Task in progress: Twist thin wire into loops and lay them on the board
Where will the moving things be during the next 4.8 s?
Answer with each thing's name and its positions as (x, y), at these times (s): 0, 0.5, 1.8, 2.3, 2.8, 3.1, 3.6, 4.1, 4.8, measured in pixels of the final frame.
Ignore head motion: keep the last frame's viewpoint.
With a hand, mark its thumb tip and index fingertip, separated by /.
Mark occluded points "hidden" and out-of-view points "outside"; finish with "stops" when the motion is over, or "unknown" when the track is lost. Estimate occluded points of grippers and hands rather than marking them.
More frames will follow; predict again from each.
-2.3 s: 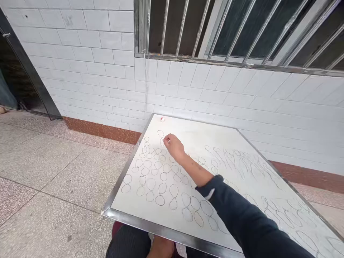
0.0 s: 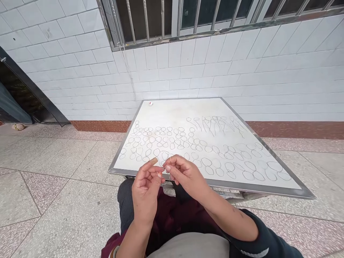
thin looped wire: (163, 168) (162, 170) (159, 180) (158, 185) (167, 179) (166, 177) (168, 175) (162, 180) (163, 178)
left hand: (160, 173)/(154, 161) (159, 173)/(152, 161) (155, 185)/(159, 165) (154, 187)/(168, 170) (153, 168)/(152, 156) (163, 173)/(156, 160) (165, 172)/(154, 159) (156, 171)/(144, 156) (159, 178)/(152, 161)
right hand: (166, 166)/(165, 169) (165, 167)/(165, 172) (174, 182)/(161, 179) (171, 189)/(160, 190) (169, 179)/(164, 178) (170, 178)/(166, 179) (171, 178)/(167, 180) (170, 186)/(164, 184) (165, 172)/(162, 171)

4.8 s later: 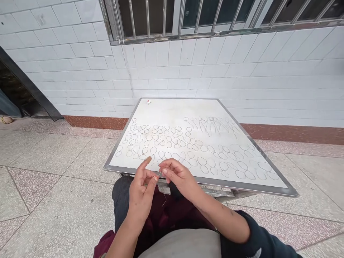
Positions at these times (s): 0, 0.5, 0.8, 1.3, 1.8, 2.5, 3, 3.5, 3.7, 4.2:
thin looped wire: (160, 176) (162, 182) (163, 184) (160, 183) (160, 182) (152, 178) (150, 177) (154, 178) stops
left hand: (157, 175)/(149, 158) (159, 177)/(152, 160) (160, 178)/(154, 160) (160, 179)/(153, 159) (161, 179)/(151, 160) (149, 175)/(139, 161) (148, 174)/(140, 162) (151, 176)/(144, 162) stops
right hand: (163, 169)/(160, 168) (163, 172)/(161, 171) (165, 171)/(160, 169) (163, 175)/(157, 171) (160, 173)/(159, 171) (157, 185)/(149, 180) (157, 186)/(147, 181) (153, 178)/(154, 186) (152, 181)/(156, 187) (153, 182)/(154, 186)

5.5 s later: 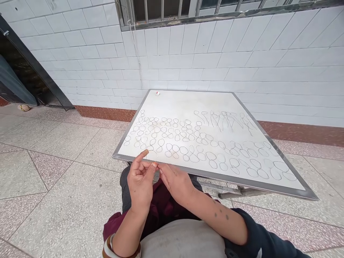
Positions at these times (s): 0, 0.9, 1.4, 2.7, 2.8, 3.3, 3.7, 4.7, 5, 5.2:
thin looped wire: (157, 166) (158, 170) (155, 171) (159, 171) (160, 171) (160, 174) stops
left hand: (156, 163)/(147, 151) (154, 163)/(141, 148) (151, 164)/(140, 150) (156, 166)/(144, 148) (156, 166)/(145, 149) (155, 169)/(143, 149) (158, 167)/(146, 149) (153, 163)/(141, 149) (153, 164)/(143, 150) (155, 165)/(146, 151)
right hand: (163, 170)/(157, 170) (163, 174)/(160, 178) (160, 178)/(155, 183) (162, 175)/(160, 185) (163, 175)/(161, 185) (163, 176)/(160, 187) (164, 175)/(164, 183) (162, 180)/(162, 184) (161, 181)/(161, 185) (162, 185)/(161, 186)

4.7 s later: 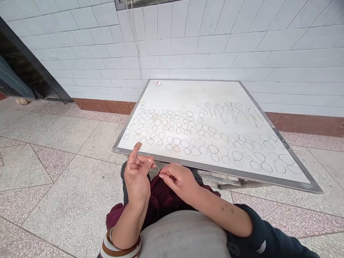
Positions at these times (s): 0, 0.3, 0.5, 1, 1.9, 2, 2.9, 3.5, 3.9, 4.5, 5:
thin looped wire: (157, 168) (158, 171) (159, 169) (158, 165) (155, 167) (154, 168) (158, 170) (154, 169) (153, 168) (148, 169) (163, 169)
left hand: (152, 157)/(139, 143) (152, 159)/(142, 144) (154, 160)/(144, 145) (154, 158)/(142, 144) (150, 161)/(131, 146) (148, 161)/(129, 146) (154, 164)/(139, 147) (148, 164)/(129, 147) (144, 163)/(126, 147) (142, 161)/(123, 146) (163, 165)/(144, 144)
right hand: (162, 174)/(162, 178) (160, 176)/(161, 180) (162, 179)/(161, 181) (163, 169)/(157, 173) (163, 171)/(155, 175) (163, 172)/(155, 176) (163, 175)/(155, 177) (164, 175)/(153, 171) (163, 175)/(156, 176) (163, 173)/(157, 177) (160, 158)/(159, 160)

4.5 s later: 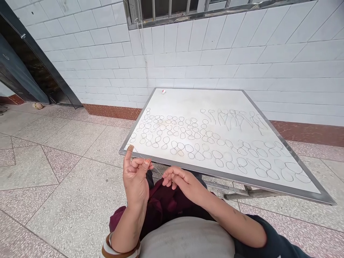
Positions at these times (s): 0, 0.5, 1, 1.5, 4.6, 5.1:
thin looped wire: (155, 168) (168, 169) (175, 154) (172, 156) hidden hidden
left hand: (149, 160)/(132, 146) (169, 165)/(151, 146) (177, 173)/(166, 155) (168, 166)/(153, 151) (169, 182)/(173, 179) unknown
right hand: (168, 173)/(163, 177) (166, 158)/(165, 161) (177, 151)/(179, 153) (176, 159)/(176, 161) (151, 115)/(152, 114) (150, 114)/(152, 113)

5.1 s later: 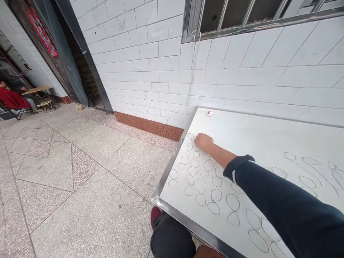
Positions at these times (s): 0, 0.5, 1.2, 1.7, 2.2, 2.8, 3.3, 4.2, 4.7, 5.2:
thin looped wire: (191, 138) (200, 187) hidden hidden hidden outside hidden outside outside outside
right hand: (194, 139)/(196, 138) (203, 181)/(202, 183) unknown

